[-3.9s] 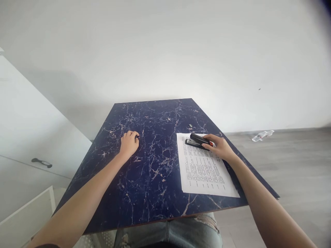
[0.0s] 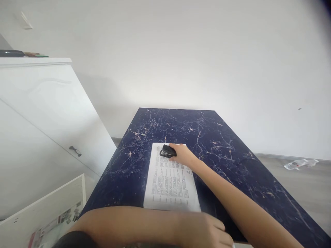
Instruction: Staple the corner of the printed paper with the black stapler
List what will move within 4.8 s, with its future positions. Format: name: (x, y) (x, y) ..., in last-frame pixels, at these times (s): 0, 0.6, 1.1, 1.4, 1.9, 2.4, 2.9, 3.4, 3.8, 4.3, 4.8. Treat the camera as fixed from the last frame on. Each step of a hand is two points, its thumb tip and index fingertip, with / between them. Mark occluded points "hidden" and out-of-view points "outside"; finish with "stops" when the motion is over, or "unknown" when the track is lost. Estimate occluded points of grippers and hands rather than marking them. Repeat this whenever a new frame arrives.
black stapler: (168, 152) (198, 141) (207, 149) (206, 149) (200, 148) (196, 148) (194, 148) (192, 148) (193, 148) (209, 146) (194, 144)
printed paper sheets: (170, 178) (183, 179) (183, 174) (184, 175) (183, 176) (184, 177) (184, 177) (186, 177) (189, 178) (192, 176) (196, 169)
left hand: outside (171, 148)/(169, 142) (172, 146)/(170, 144) (171, 146)/(170, 143) (172, 146)/(173, 146) (174, 148)/(175, 147) (174, 147)/(175, 147) (173, 147)/(175, 147) (173, 147)/(174, 147) (173, 149)/(175, 149) (181, 160)/(181, 148)
right hand: (171, 159)/(169, 152) (198, 149)/(196, 143) (208, 153)/(207, 150) (204, 152)/(201, 148) (197, 149)/(193, 144) (194, 149)/(190, 143) (194, 146)/(188, 144) (192, 148)/(187, 147) (192, 152)/(189, 144) (211, 148)/(209, 143) (195, 146)/(196, 142)

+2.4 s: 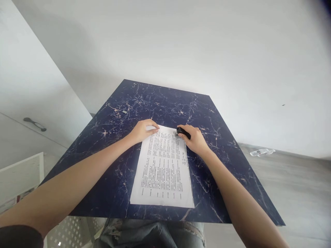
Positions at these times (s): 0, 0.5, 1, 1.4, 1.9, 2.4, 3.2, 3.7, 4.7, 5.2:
black stapler: (183, 133) (180, 132) (178, 133) (179, 133) (196, 131) (180, 128) (173, 135) (173, 135) (177, 126) (166, 136)
printed paper sheets: (164, 165) (164, 165) (165, 165) (167, 166) (169, 165) (174, 157) (169, 157) stops
left hand: (158, 130)/(159, 130) (158, 130)/(159, 130) (158, 130)/(159, 129) (157, 130)/(158, 130) (157, 132)/(159, 132) (164, 144)/(166, 131) (165, 145)/(165, 129) (149, 116)/(156, 119) (146, 120)/(149, 120) (163, 145)/(168, 137)
right hand: (180, 133)/(177, 127) (181, 131)/(175, 128) (178, 132)/(173, 131) (177, 136)/(176, 128) (198, 134)/(197, 128) (182, 131)/(184, 127) (186, 129)/(181, 130) (182, 128)/(179, 131) (186, 130)/(186, 126) (176, 133)/(176, 134)

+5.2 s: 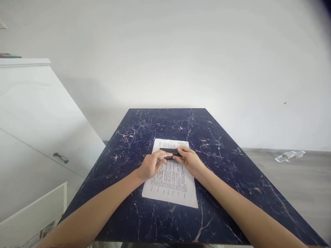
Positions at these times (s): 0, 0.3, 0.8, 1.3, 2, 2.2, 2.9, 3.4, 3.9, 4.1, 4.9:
small dark screwdriver: hidden hidden hidden hidden (149, 144) (150, 145) (153, 149) stops
left hand: (164, 162)/(167, 153) (168, 161)/(170, 158) (163, 155)/(163, 152) (135, 139)/(138, 134) (156, 145)/(156, 141) (158, 149)/(157, 145) (161, 153)/(161, 151) stops
right hand: (176, 149)/(177, 150) (179, 149)/(177, 146) (182, 148)/(180, 147) (219, 137)/(220, 139) (173, 157)/(170, 147) (174, 156)/(171, 149) (177, 153)/(175, 146) stops

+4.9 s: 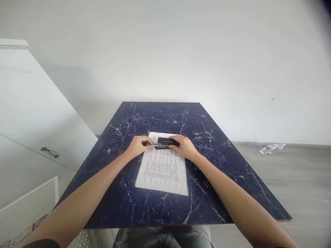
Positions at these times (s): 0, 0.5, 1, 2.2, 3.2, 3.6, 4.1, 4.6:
black stapler: (167, 143) (168, 142) (166, 144) hidden (216, 150) stops
printed paper sheets: (163, 163) (163, 163) (164, 163) hidden (220, 172) stops
small dark screwdriver: (147, 143) (144, 142) (151, 140) (145, 136) hidden hidden hidden hidden
left hand: (154, 146)/(153, 146) (150, 146)/(151, 141) (156, 144)/(157, 140) (151, 134)/(151, 138) (150, 136)/(139, 144) (150, 142)/(138, 147) (155, 141)/(143, 145) (156, 141)/(144, 145)

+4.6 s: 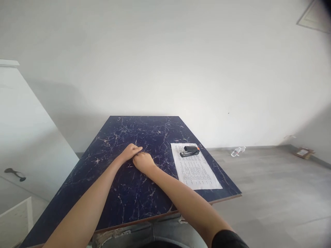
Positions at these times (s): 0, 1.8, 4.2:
black stapler: (190, 151) (190, 151) (142, 155)
printed paper sheets: (193, 166) (193, 166) (146, 175)
left hand: (143, 148)/(133, 152) outside (182, 245)/outside

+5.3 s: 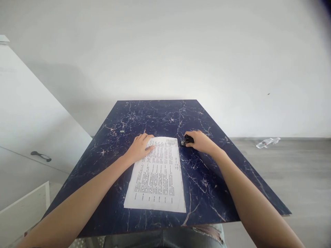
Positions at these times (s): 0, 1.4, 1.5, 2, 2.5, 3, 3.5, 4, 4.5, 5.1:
black stapler: (188, 141) (185, 140) (184, 140) (178, 140) (178, 141) (177, 141) (178, 141) (177, 141) (174, 142) (186, 138)
printed paper sheets: (158, 173) (160, 174) (160, 175) stops
right hand: (188, 144)/(187, 141) (180, 142)/(178, 137) (178, 140)/(177, 137) (176, 135)/(173, 139) (174, 136)/(172, 139) (173, 137)/(171, 140) (173, 137)/(171, 140) (172, 137)/(170, 140) (171, 139)/(168, 140) (186, 140)/(180, 134)

